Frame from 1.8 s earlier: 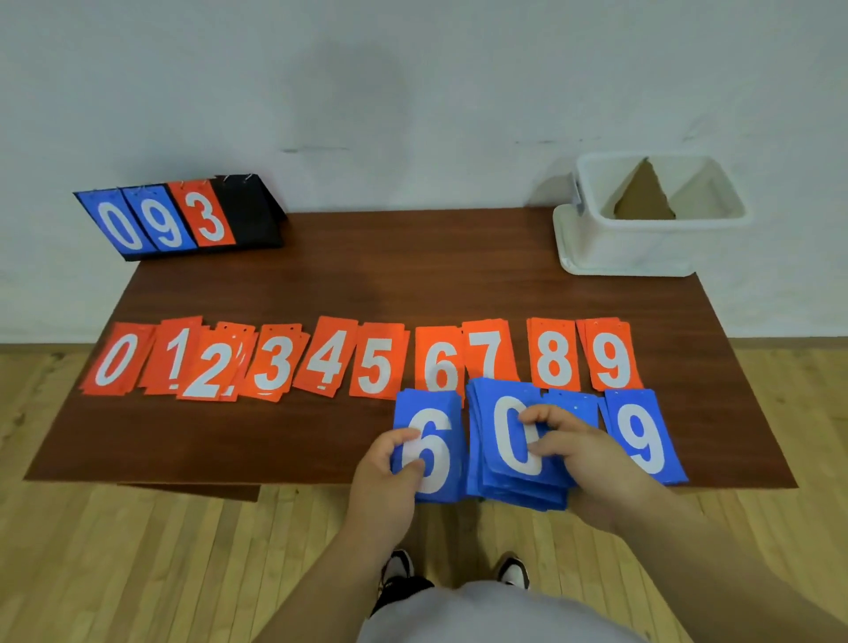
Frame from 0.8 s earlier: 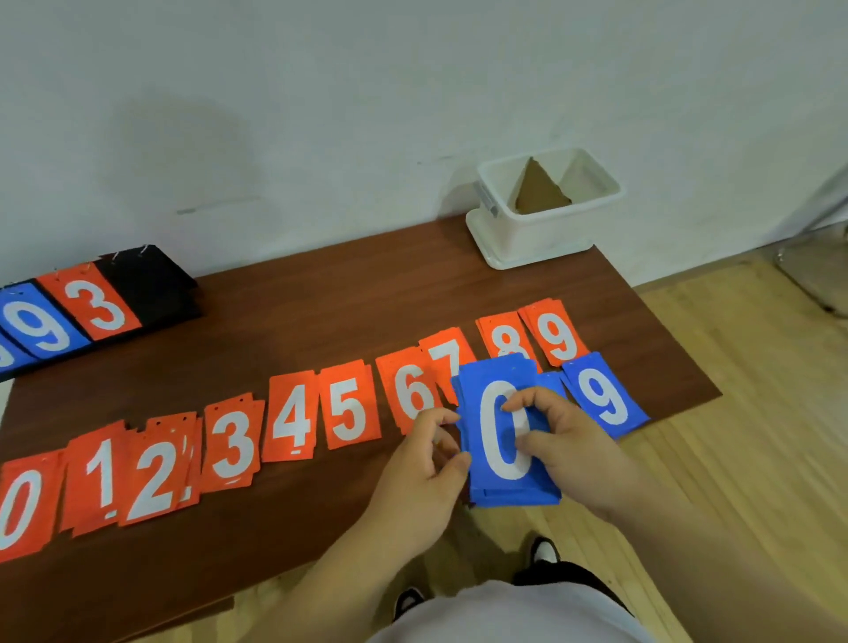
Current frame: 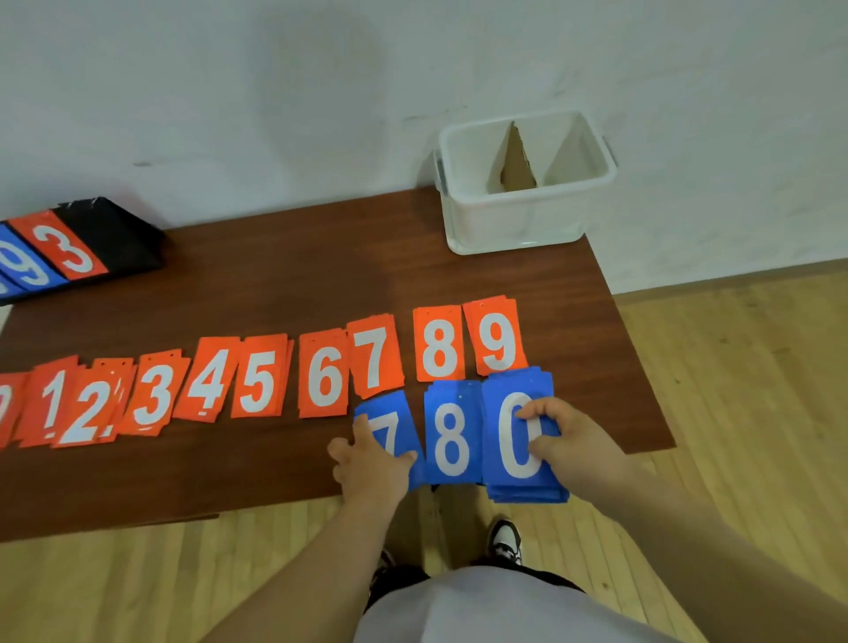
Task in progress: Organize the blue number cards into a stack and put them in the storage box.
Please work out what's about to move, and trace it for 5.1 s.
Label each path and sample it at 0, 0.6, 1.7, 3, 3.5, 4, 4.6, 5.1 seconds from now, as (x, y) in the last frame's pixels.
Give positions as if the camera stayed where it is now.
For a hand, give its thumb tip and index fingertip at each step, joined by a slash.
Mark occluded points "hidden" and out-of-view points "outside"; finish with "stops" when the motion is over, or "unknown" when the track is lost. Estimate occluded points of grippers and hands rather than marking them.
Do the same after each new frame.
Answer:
stack of blue number cards: (522, 436) (501, 434) (438, 451) (530, 416) (456, 434) (522, 421) (629, 423) (621, 409)
blue number 7 cards: (391, 437) (381, 452) hidden hidden hidden hidden hidden hidden
blue number 8 cards: (452, 434) (452, 434) hidden (447, 452) (407, 415) hidden hidden hidden
left hand: (413, 450)/(360, 415) (389, 463)/(366, 432) (418, 444)/(424, 419) (436, 439)/(438, 407) (416, 413)/(428, 397) (483, 420)/(474, 389) (551, 438)/(506, 381) (531, 428)/(531, 397)
right hand: (536, 439)/(519, 416) (509, 438)/(498, 413) (450, 465)/(447, 422) (538, 429)/(534, 386) (470, 445)/(463, 401) (535, 439)/(528, 392) (645, 435)/(639, 397) (634, 420)/(629, 380)

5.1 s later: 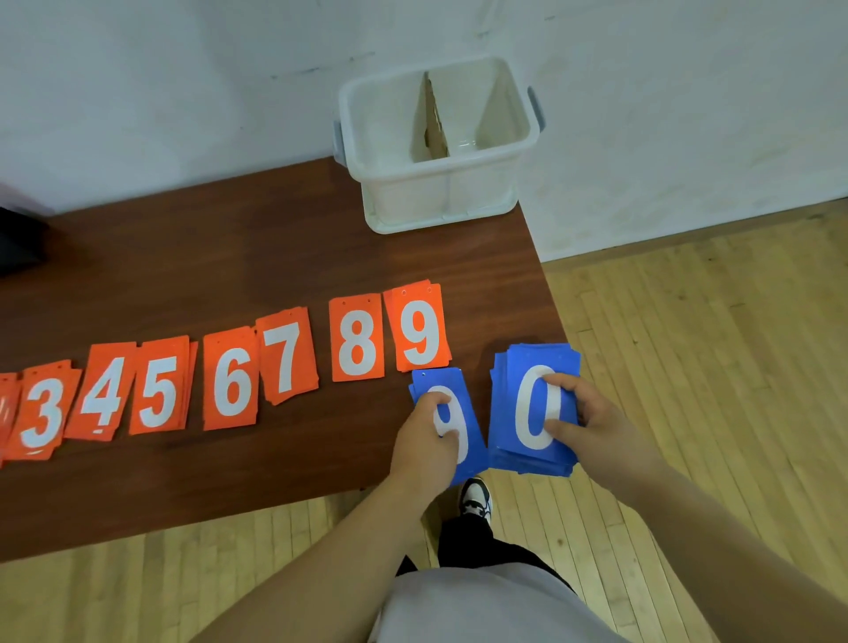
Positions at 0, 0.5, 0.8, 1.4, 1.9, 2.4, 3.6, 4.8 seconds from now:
stack of blue number cards: (535, 408) (464, 393) (366, 400) (343, 389) (518, 330) (519, 326) (502, 317) (314, 181)
blue number 9 cards: (449, 424) (391, 401) hidden hidden hidden hidden hidden hidden
left hand: (449, 428)/(449, 394) (402, 389)/(405, 349) (339, 402)/(317, 345) (312, 361)/(298, 282) (477, 314)/(495, 292) (486, 321)/(491, 286) (473, 306)/(477, 264) (265, 134)/(289, 92)
right hand: (548, 420)/(544, 377) (484, 404)/(467, 357) (386, 405)/(355, 360) (375, 392)/(358, 341) (542, 322)/(545, 304) (540, 324)/(550, 297) (531, 309)/(538, 283) (334, 155)/(315, 145)

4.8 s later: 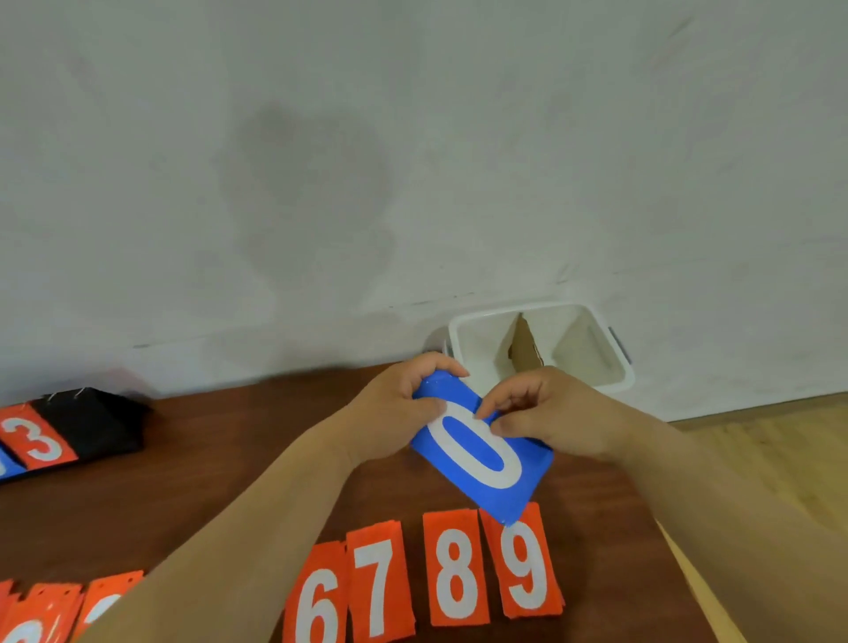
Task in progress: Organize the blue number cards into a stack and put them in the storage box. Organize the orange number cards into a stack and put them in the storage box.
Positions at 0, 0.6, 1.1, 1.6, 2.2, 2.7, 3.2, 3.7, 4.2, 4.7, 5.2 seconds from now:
stack of blue number cards: (477, 447) (498, 354) (485, 385) (485, 387) (492, 377) (492, 377) hidden hidden hidden hidden hidden
left hand: (438, 405)/(464, 375) (467, 395)/(458, 352) (466, 396)/(457, 352) (467, 399)/(459, 353) (404, 507)/(372, 453) outside outside outside outside outside outside
right hand: (495, 424)/(481, 417) (520, 346)/(507, 337) (505, 387)/(501, 379) (505, 395)/(507, 396) (465, 472)/(472, 414) outside/(282, 543) outside outside outside outside outside/(28, 547)

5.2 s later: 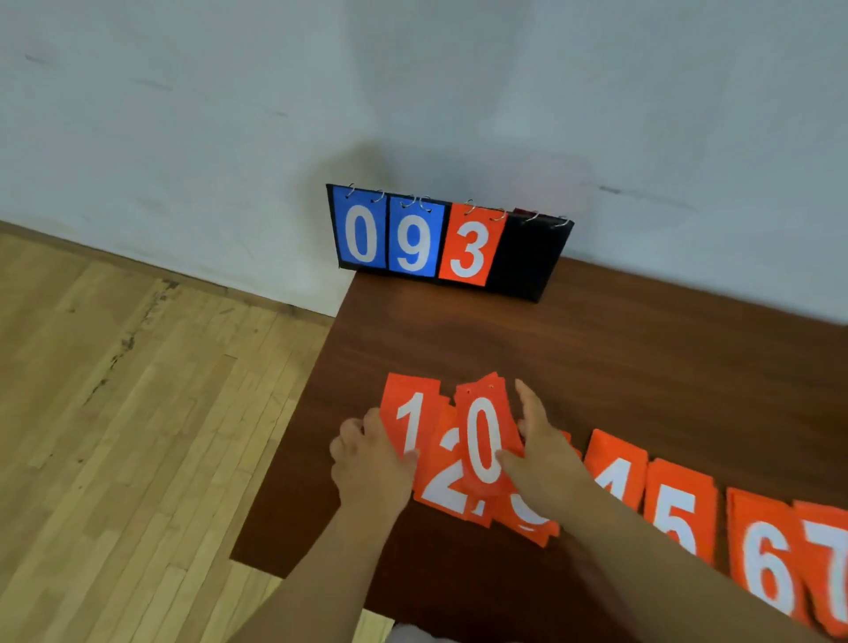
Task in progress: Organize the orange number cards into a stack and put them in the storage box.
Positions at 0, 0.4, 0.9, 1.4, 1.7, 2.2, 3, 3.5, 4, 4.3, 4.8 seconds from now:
stack of orange cards with 0 on top: (485, 437) (497, 439) (494, 434) (534, 423) (602, 467) (678, 555) (579, 520) (571, 506) (570, 455) (553, 471) (558, 483)
orange number 1 cards: (409, 418) (407, 420) (354, 413) (472, 416) (547, 429) hidden hidden hidden hidden hidden hidden
orange number 2 cards: (450, 471) (450, 471) (450, 471) (450, 471) (450, 471) (450, 471) (474, 468) (459, 474) (475, 470) (483, 481) hidden
orange number 3 cards: (533, 510) (533, 510) (533, 510) (533, 510) (533, 510) (533, 510) (533, 510) (533, 510) (533, 510) (534, 503) (538, 492)
left hand: (415, 445)/(372, 407) (421, 430)/(380, 398) (349, 423)/(318, 389) (469, 425)/(446, 382) (570, 470)/(551, 418) (636, 556)/(594, 499) (494, 493)/(450, 426) (470, 483)/(437, 430) (463, 451)/(431, 394) (501, 457)/(473, 396) (547, 477)/(514, 398)
right hand: (498, 451)/(519, 377) (512, 447)/(524, 389) (509, 440)/(521, 394) (552, 440)/(554, 393) (631, 474)/(648, 413) (719, 570)/(728, 494) (604, 525)/(622, 472) (594, 511)/(615, 458) (591, 470)/(588, 418) (587, 470)/(596, 417) (593, 484)/(630, 425)

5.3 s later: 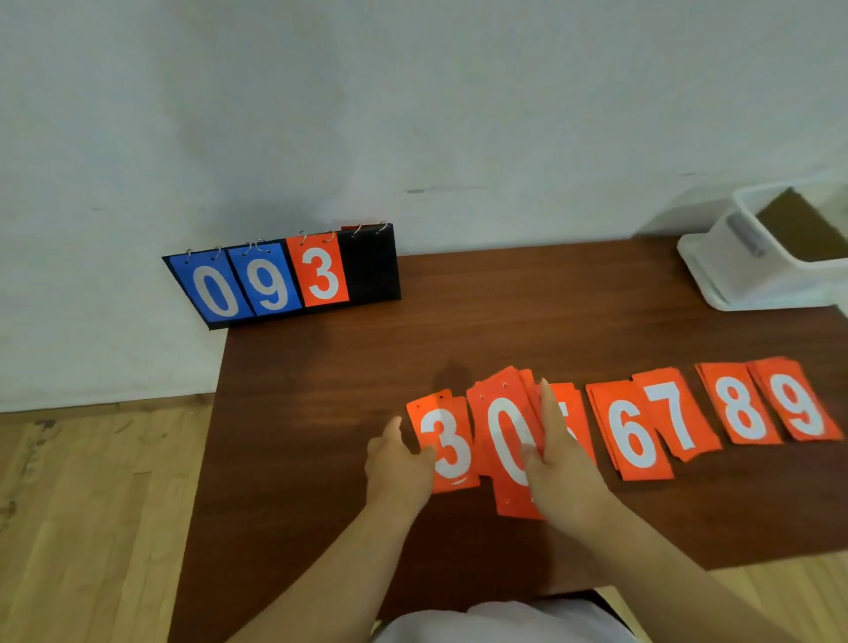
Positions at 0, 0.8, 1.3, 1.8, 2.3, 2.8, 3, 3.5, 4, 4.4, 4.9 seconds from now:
stack of orange cards with 0 on top: (511, 441) (568, 420) (520, 395) (494, 410) (596, 426) (657, 439) (663, 437) (652, 389) (596, 379) (640, 417) (690, 430)
orange number 3 cards: (444, 441) (439, 449) (480, 425) hidden hidden hidden hidden hidden hidden hidden hidden
orange number 4 cards: (506, 413) (506, 413) (505, 418) (505, 423) (504, 428) (503, 434) (513, 438) (565, 431) hidden hidden hidden
left hand: (429, 441)/(394, 418) (441, 455)/(393, 424) (473, 416)/(433, 374) (478, 393)/(441, 343) (497, 437)/(461, 407) (523, 459)/(467, 403) (532, 457)/(483, 409) (570, 444)/(524, 400) (588, 378)/(555, 326) (558, 427)/(516, 390) (580, 446)/(520, 409)
right hand: (521, 435)/(542, 376) (578, 405)/(571, 368) (534, 392)/(511, 368) (509, 400)/(503, 358) (618, 420)/(629, 384) (676, 426)/(674, 393) (681, 422)/(672, 389) (667, 390)/(646, 373) (613, 377)/(607, 332) (666, 402)/(682, 369) (712, 420)/(704, 390)

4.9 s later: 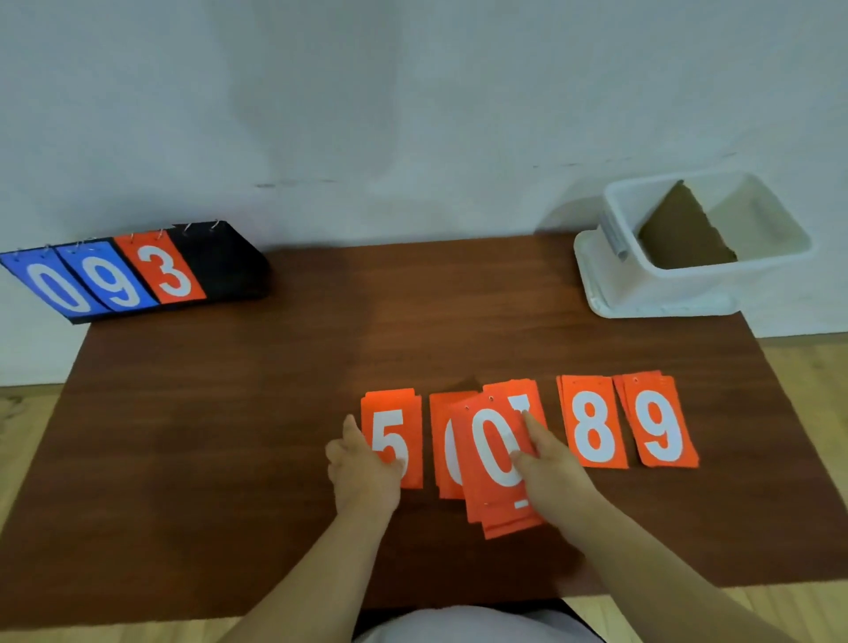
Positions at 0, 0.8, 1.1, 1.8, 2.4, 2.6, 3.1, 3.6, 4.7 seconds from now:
stack of orange cards with 0 on top: (497, 451) (466, 422) (442, 391) (504, 417) (485, 396) (455, 388) (481, 394) (509, 398) (565, 405)
orange number 5 cards: (392, 440) (365, 448) (356, 446) (378, 434) (383, 429) (391, 414) (431, 408) (460, 413) hidden
single orange number 5 card: hidden (414, 456) (414, 456) (414, 456) (414, 456) (414, 456) (400, 444) (399, 441) hidden
left hand: (402, 459)/(345, 418) (377, 457)/(337, 425) (362, 440)/(330, 412) (404, 461)/(345, 417) (397, 430)/(359, 407) (392, 409)/(368, 378) (400, 426)/(343, 407) (402, 446)/(358, 417) (465, 412)/(418, 399)
right hand: (514, 441)/(526, 407) (482, 412)/(483, 396) (457, 386)/(464, 374) (518, 408)/(523, 394) (499, 393)/(496, 383) (471, 386)/(464, 379) (494, 383)/(503, 369) (522, 390)/(529, 376) (584, 395)/(584, 377)

